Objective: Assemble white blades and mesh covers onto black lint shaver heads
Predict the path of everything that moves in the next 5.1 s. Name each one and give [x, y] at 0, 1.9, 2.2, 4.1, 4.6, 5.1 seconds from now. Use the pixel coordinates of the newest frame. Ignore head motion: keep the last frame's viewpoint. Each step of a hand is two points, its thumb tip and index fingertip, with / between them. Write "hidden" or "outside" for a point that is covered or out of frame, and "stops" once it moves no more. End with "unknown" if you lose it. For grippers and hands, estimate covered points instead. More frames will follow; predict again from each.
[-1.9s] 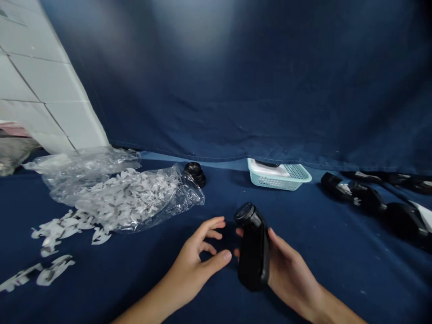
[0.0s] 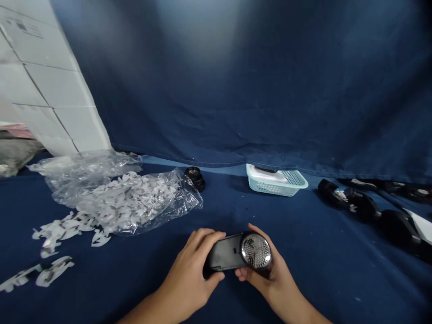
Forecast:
black lint shaver with metal mesh cover: [240, 252] [204, 232] [178, 221] hidden hidden outside
black lint shaver with open head: [267, 169] [267, 169] [267, 169] [263, 165] [264, 172] [254, 211]
light teal plastic basket: [276, 181] [276, 181] [276, 181] [268, 174] [264, 179] [264, 179]
left hand: [217, 274]/[228, 238] [199, 256]/[206, 225] [171, 237]/[169, 207] unknown

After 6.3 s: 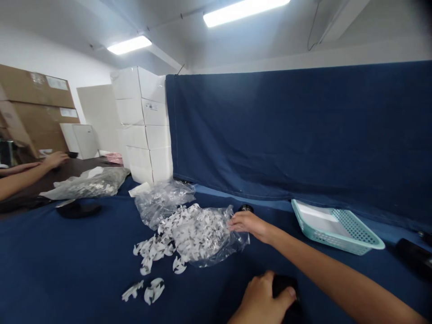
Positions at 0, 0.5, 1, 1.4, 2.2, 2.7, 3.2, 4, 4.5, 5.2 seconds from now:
black lint shaver with open head: [286, 297] [286, 291] [287, 291] [287, 292] [283, 293] [287, 293] [289, 298] outside outside outside
clear plastic bag of white blades: [206, 234] [200, 237] [196, 235] [197, 235] [199, 235] [199, 234] [200, 233] [212, 235] stops
left hand: [295, 293]/[286, 282] [297, 300]/[291, 283] [298, 301]/[291, 284] [297, 301]/[293, 281] [273, 296]/[279, 265] [286, 307]/[292, 273] outside/[289, 277] outside/[310, 299] [307, 304]/[314, 301] [310, 305]/[316, 314]
right hand: [229, 220]/[226, 220] [215, 229]/[214, 228] [218, 226]/[218, 221] [218, 228]/[216, 221] [215, 230]/[213, 223] unknown

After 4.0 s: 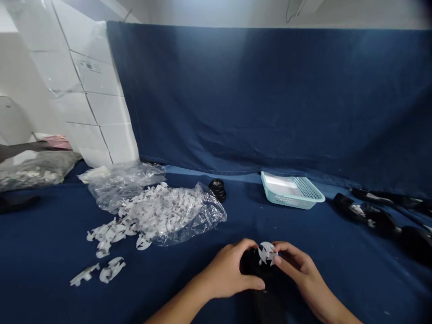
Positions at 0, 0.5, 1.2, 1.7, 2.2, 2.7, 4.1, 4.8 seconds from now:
black lint shaver with open head: [262, 283] [266, 286] [269, 292] stops
round white blade: [267, 253] [266, 253] [266, 259] [266, 256] [266, 255] [269, 261] [255, 242] [245, 228]
left hand: [266, 293]/[260, 251] [256, 255]/[262, 252] [257, 255]/[261, 260] [257, 255]/[260, 255] [263, 267]/[263, 251] [282, 300]/[269, 252] [250, 238]/[254, 232] [242, 232]/[244, 222]
right hand: [273, 257]/[270, 255] [273, 252]/[269, 261] [276, 258]/[268, 257] [274, 266]/[270, 257] [274, 269]/[271, 247] [276, 278]/[273, 257] [265, 281]/[263, 244] [265, 279]/[262, 244]

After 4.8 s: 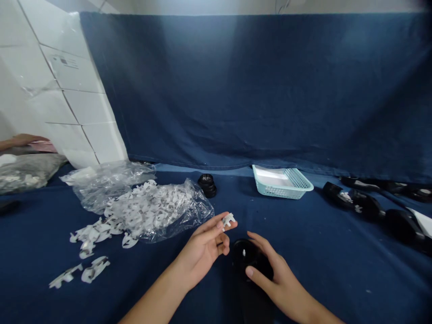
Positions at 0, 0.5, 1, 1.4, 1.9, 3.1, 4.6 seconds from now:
black lint shaver with open head: [253, 283] [254, 287] [254, 288] [254, 290] [254, 292] [254, 296] [252, 296]
round white blade: [229, 221] [238, 240] [239, 243] [235, 237] [234, 233] [240, 249] [241, 253]
left hand: [225, 224]/[229, 214] [238, 237]/[243, 228] [245, 257]/[246, 230] [236, 251]/[240, 224] [233, 236]/[240, 224] [241, 257]/[247, 243] [243, 260]/[251, 248]
right hand: [250, 269]/[248, 235] [249, 273]/[249, 235] [249, 276]/[250, 237] [249, 277]/[249, 236] [247, 284]/[241, 260] [249, 279]/[240, 265] [249, 282]/[240, 264]

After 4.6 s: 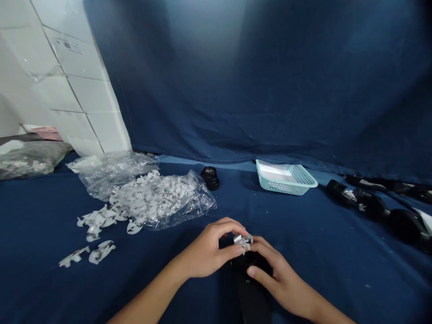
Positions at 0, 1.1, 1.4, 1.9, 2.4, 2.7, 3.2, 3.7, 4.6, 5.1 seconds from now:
round white blade: [243, 243] [242, 244] [242, 245] [243, 247] [245, 249] [245, 249] [243, 248] [246, 249] [243, 251] [237, 250]
left hand: [245, 249]/[253, 238] [244, 251]/[254, 241] [242, 253]/[254, 244] [240, 255]/[253, 248] [242, 243]/[252, 250] [242, 244]/[252, 249] [239, 243]/[253, 246] [240, 243]/[252, 250] [239, 244]/[249, 252] [230, 240]/[246, 253]
right hand: [250, 270]/[241, 253] [248, 269]/[241, 255] [249, 268]/[243, 255] [248, 267]/[252, 239] [249, 266]/[250, 235] [249, 266]/[248, 236] [248, 268]/[248, 234] [248, 268]/[248, 231] [246, 271]/[247, 234] [245, 272]/[246, 234]

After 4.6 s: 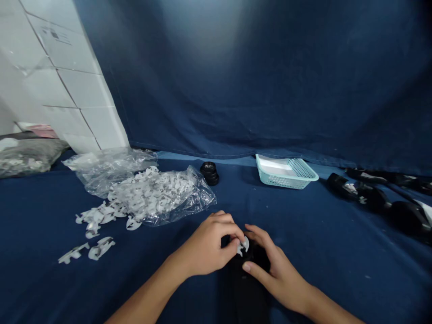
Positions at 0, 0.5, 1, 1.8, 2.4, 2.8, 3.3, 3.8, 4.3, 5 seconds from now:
left hand: [239, 238]/[249, 247] [230, 234]/[246, 247] [237, 243]/[246, 248] [236, 242]/[240, 245] [239, 241]/[242, 245] [237, 242]/[245, 242] [238, 238]/[247, 234] [241, 234]/[244, 231] [238, 268]/[250, 228] [246, 280]/[251, 223]
right hand: [246, 265]/[246, 228] [245, 266]/[245, 228] [245, 266]/[244, 230] [245, 266]/[244, 230] [247, 264]/[243, 241] [247, 265]/[242, 246] [248, 266]/[241, 249] [247, 269]/[235, 253] [246, 268]/[234, 253] [248, 269]/[243, 237]

